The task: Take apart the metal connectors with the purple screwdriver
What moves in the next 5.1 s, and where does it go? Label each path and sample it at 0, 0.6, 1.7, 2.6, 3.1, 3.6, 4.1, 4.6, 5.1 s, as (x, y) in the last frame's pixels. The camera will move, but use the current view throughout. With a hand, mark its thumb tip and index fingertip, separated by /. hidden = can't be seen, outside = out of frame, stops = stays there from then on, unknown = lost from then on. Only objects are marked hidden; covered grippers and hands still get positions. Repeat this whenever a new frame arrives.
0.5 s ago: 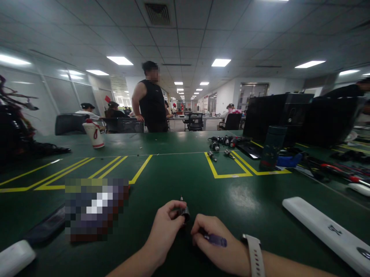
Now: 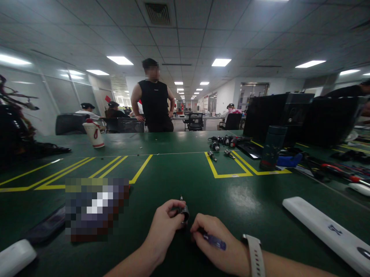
purple screwdriver: (212, 240) (214, 242) (212, 244) (209, 246) (208, 243) (210, 243) (209, 247) stops
right hand: (199, 236)/(194, 240) (200, 230)/(193, 233) (200, 228)/(193, 233) (199, 234)/(189, 234) (204, 239)/(191, 238) (204, 237)/(192, 235) (203, 241)/(189, 236) stops

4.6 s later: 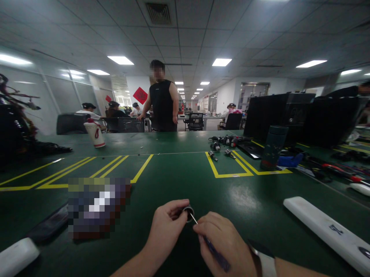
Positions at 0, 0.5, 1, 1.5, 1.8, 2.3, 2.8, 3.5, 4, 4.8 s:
purple screwdriver: (210, 246) (210, 247) (216, 209) (208, 170) (202, 167) (200, 165) (202, 167) (200, 167) (199, 168) (202, 170)
round metal connector: (188, 213) (187, 213) (175, 194) (185, 172) (184, 170) (187, 167) (187, 169) stops
left hand: (189, 212)/(191, 203) (189, 211)/(191, 203) (181, 199)/(181, 186) (191, 173)/(189, 167) (190, 171)/(188, 170) (190, 169)/(190, 169) (191, 171)/(190, 170) stops
right hand: (205, 239)/(191, 235) (205, 239)/(191, 237) (208, 209)/(201, 209) (209, 165)/(205, 168) (199, 166)/(198, 168) (193, 163)/(193, 168) (196, 165)/(195, 168) (198, 165)/(196, 168) (197, 165)/(196, 168) (196, 168)/(195, 173)

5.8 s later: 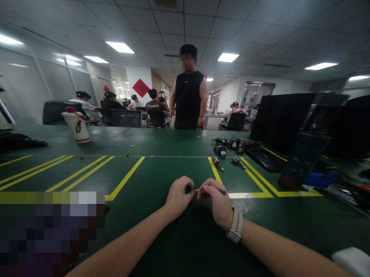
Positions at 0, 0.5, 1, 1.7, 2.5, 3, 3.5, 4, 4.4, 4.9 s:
purple screwdriver: (210, 191) (209, 189) (210, 189) (209, 187) (207, 199) (207, 197) (201, 207) (202, 209) stops
round metal connector: (188, 189) (188, 189) (188, 188) (188, 188) (186, 187) (187, 188) (184, 186) (184, 185) stops
left hand: (193, 191)/(193, 191) (194, 191)/(193, 192) (194, 192)/(194, 192) (195, 190)/(193, 192) (191, 188)/(190, 190) (189, 190)/(191, 191) (193, 185)/(189, 189) (193, 185)/(189, 188) (195, 182)/(188, 186) (194, 181)/(188, 185)
right hand: (204, 186)/(201, 193) (204, 186)/(202, 191) (203, 186)/(201, 191) (206, 183)/(204, 188) (198, 194)/(194, 203) (197, 193)/(196, 201) (193, 203)/(191, 209) (193, 205)/(189, 208) (192, 208)/(186, 207) (193, 209)/(190, 210)

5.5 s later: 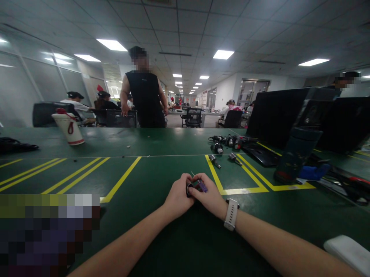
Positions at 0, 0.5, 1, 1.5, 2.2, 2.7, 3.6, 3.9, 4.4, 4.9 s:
purple screwdriver: (200, 184) (199, 187) (226, 163) (238, 163) (222, 170) (206, 177) (213, 181) (210, 190) (211, 185) (208, 185)
round metal connector: (191, 188) (193, 185) (222, 163) (232, 163) (233, 166) stops
round metal connector: (214, 161) (214, 161) (214, 161) (214, 161) (211, 157) (190, 178) (185, 185) (186, 188) stops
left hand: (193, 196)/(195, 183) (193, 196)/(195, 173) (196, 192)/(195, 172) (198, 196)/(201, 183) (195, 186)/(195, 179) (197, 182)/(197, 181) (199, 191)/(193, 188) (196, 191)/(192, 191) stops
right hand: (191, 189)/(192, 182) (192, 191)/(190, 182) (218, 162)/(221, 158) (236, 166)/(236, 161) (209, 159)/(211, 156) (197, 183)/(198, 179) (209, 176)/(206, 180) (204, 189)/(201, 194) (208, 183)/(205, 188) (209, 181)/(208, 185)

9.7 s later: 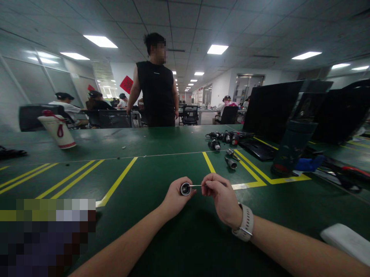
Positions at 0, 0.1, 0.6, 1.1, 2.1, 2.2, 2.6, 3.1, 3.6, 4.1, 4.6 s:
purple screwdriver: (205, 185) (205, 185) (205, 185) (206, 184) (205, 194) (206, 194) (205, 194) (206, 187) (205, 186) (210, 189) (209, 186)
round metal connector: (185, 189) (185, 188) (185, 188) (184, 187) (180, 184) (180, 185) (181, 185) (180, 183) (183, 186) (184, 187) (186, 189)
left hand: (197, 192)/(192, 192) (197, 193)/(192, 192) (197, 193)/(193, 192) (195, 190)/(192, 190) (188, 184)/(185, 187) (189, 184)/(186, 188) (189, 184)/(186, 188) (188, 183)/(185, 186) (195, 189)/(190, 188) (195, 189)/(190, 190) (196, 192)/(192, 192)
right hand: (206, 183)/(203, 186) (207, 183)/(204, 186) (207, 183)/(205, 185) (209, 180)/(207, 183) (199, 193)/(195, 199) (199, 193)/(195, 199) (198, 193)/(194, 198) (200, 185)/(196, 188) (206, 182)/(204, 187) (203, 188)/(201, 196) (205, 185)/(203, 192)

